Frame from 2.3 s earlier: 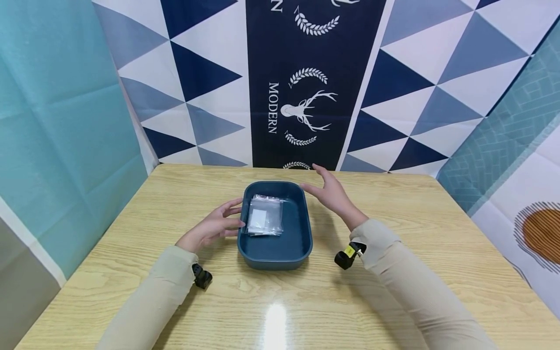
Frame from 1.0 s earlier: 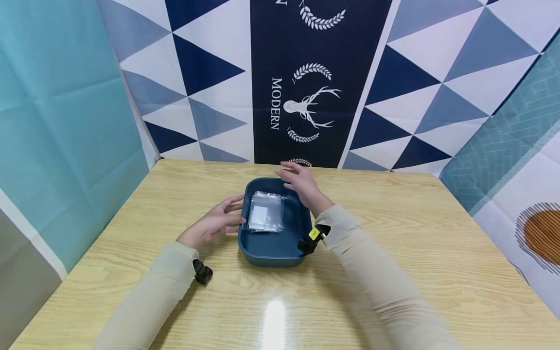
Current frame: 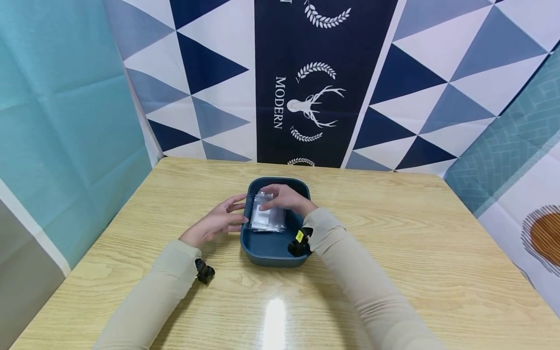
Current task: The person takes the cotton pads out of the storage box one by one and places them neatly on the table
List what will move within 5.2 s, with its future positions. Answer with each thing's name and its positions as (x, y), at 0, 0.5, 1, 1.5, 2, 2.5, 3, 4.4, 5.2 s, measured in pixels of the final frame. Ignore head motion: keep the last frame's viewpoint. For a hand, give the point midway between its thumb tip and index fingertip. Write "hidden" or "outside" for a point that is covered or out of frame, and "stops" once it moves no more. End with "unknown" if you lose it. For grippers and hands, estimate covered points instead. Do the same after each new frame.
cotton pad in clear zip bag: (268, 214) (267, 213) (267, 211) (270, 204) (277, 193) (290, 189) (311, 187) (333, 211) (331, 213)
right hand: (269, 199) (270, 214) (273, 213) (273, 205) (278, 196) (291, 190) (312, 187) (335, 215) (335, 213)

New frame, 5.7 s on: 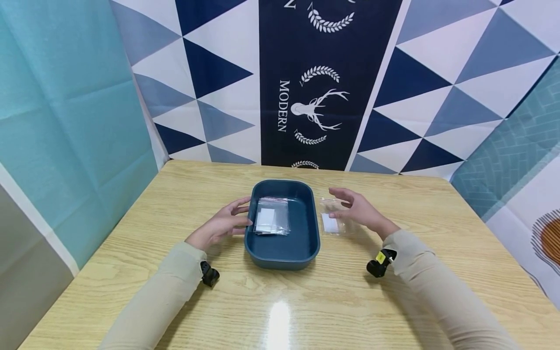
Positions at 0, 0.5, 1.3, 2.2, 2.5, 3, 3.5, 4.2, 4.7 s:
right hand: (338, 201) (331, 192) (307, 188) (286, 179) (281, 182) (274, 197) (274, 211) (277, 214) (277, 208)

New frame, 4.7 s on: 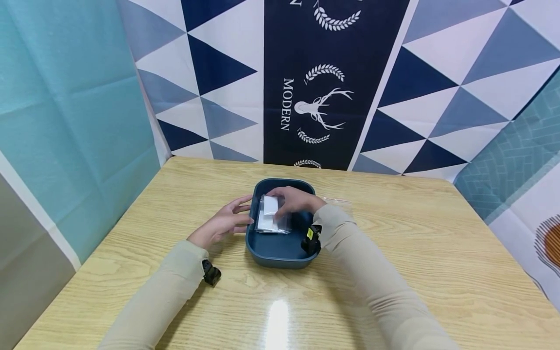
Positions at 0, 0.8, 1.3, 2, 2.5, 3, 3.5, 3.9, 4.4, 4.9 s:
cotton pad in clear zip bag: (275, 206) (279, 199) (290, 197) (307, 197) (321, 204) (336, 212) (353, 219) (364, 221) (372, 219) (373, 222)
right hand: (279, 207) (283, 200) (293, 198) (310, 199) (324, 205) (339, 212) (356, 218) (365, 221) (376, 219) (378, 224)

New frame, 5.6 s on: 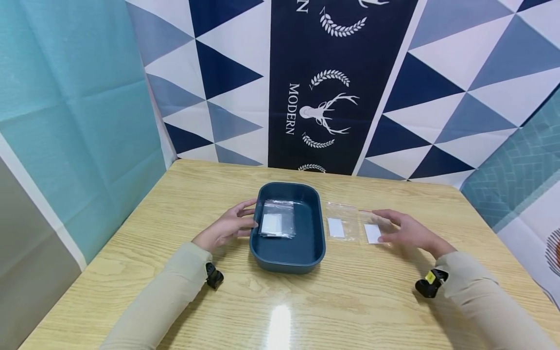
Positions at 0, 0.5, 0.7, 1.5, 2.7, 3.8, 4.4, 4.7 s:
right hand: (384, 225) (379, 216) (375, 213) (356, 204) (327, 185) (300, 174) (291, 180) (286, 188)

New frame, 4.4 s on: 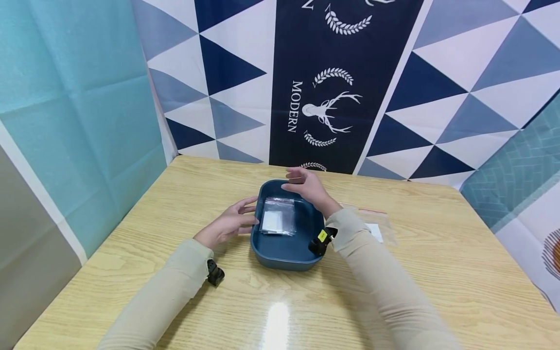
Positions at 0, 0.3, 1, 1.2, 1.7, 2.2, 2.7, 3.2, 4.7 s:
cotton pad in clear zip bag: (278, 218) (278, 218) (278, 218) (278, 218) (277, 219) (277, 217) (278, 212) (279, 205) (303, 192)
right hand: (293, 178) (287, 185) (280, 206) (280, 211) (281, 219) (282, 219) (283, 213) (284, 206) (307, 191)

